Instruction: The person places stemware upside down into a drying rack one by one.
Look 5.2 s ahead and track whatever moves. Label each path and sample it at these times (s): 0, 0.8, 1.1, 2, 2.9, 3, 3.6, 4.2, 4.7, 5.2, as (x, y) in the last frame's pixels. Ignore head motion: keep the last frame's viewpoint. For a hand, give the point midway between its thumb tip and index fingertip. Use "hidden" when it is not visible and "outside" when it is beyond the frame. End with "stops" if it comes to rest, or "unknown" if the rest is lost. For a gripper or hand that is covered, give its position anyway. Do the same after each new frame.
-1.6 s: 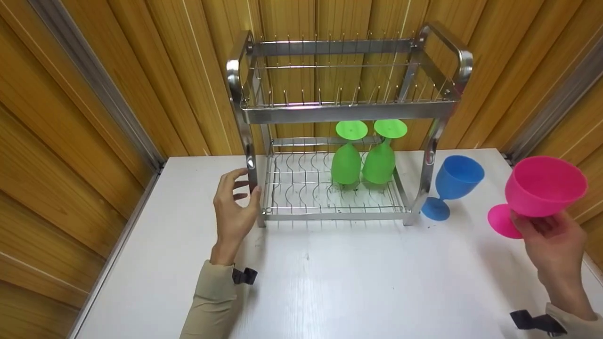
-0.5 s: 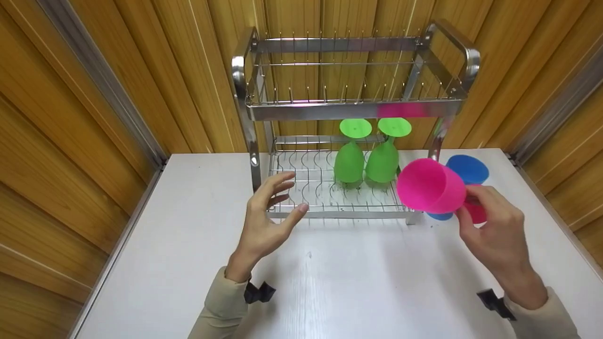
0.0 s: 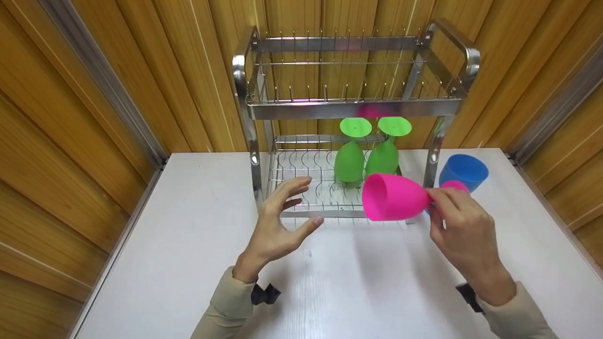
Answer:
pink plastic goblet: (405, 198) (363, 213) (356, 215) (347, 217) (334, 197) (334, 196) (354, 209) (358, 213) (354, 202) (341, 178)
left hand: (322, 202) (337, 218) (340, 222) (335, 224) (317, 206) (317, 205) (335, 218) (339, 222) (313, 200) (280, 182)
right hand: (430, 204) (388, 213) (381, 215) (372, 217) (365, 214) (366, 213) (387, 204) (393, 203) (388, 188) (360, 166)

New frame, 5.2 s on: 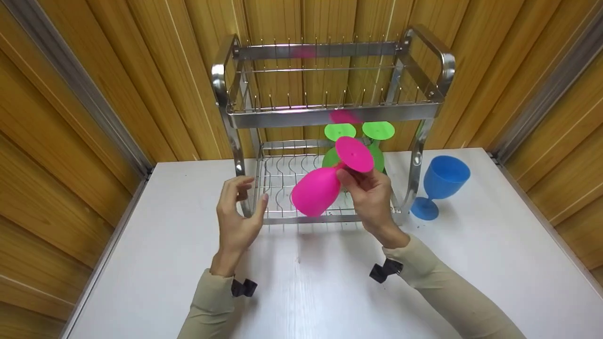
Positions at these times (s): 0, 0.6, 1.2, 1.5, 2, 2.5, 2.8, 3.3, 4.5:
pink plastic goblet: (326, 184) (307, 164) (299, 159) (300, 160) (300, 161) (302, 163) stops
left hand: (265, 190) (246, 188) (250, 191) stops
right hand: (344, 171) (316, 149) (307, 145) (307, 147) (307, 149) (309, 150) (312, 149) (312, 150) (344, 203)

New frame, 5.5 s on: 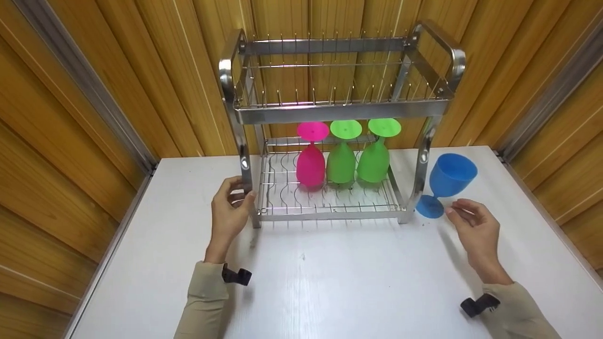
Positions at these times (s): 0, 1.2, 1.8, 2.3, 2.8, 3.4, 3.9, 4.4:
blue plastic goblet: (449, 182) (449, 181) (452, 180) (479, 170) (463, 177) (406, 199) (368, 212) (352, 218)
left hand: (255, 189) (256, 189) (256, 189) (251, 185) (273, 189) (317, 211) (336, 219) (336, 224)
right hand: (457, 208) (446, 196) (448, 194) (476, 184) (477, 190) (438, 200) (398, 207) (382, 216)

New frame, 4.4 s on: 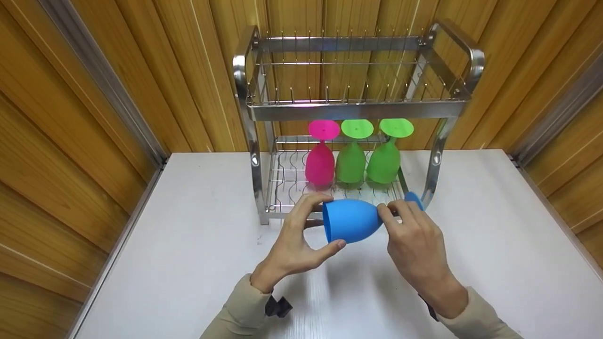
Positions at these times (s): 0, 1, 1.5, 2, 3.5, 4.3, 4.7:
blue plastic goblet: (361, 218) (344, 198) (356, 205) (366, 210) (320, 171) (290, 159) (287, 160)
left hand: (345, 223) (322, 204) (331, 208) (339, 215) (258, 181) (264, 186) (265, 186)
right hand: (392, 217) (377, 215) (391, 206) (404, 203) (331, 154) (296, 146) (293, 149)

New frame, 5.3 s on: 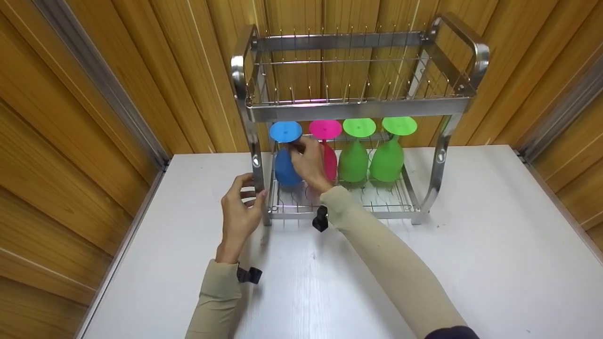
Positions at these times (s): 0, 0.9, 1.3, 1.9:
right hand: (292, 147) (294, 148) (296, 152) (334, 174)

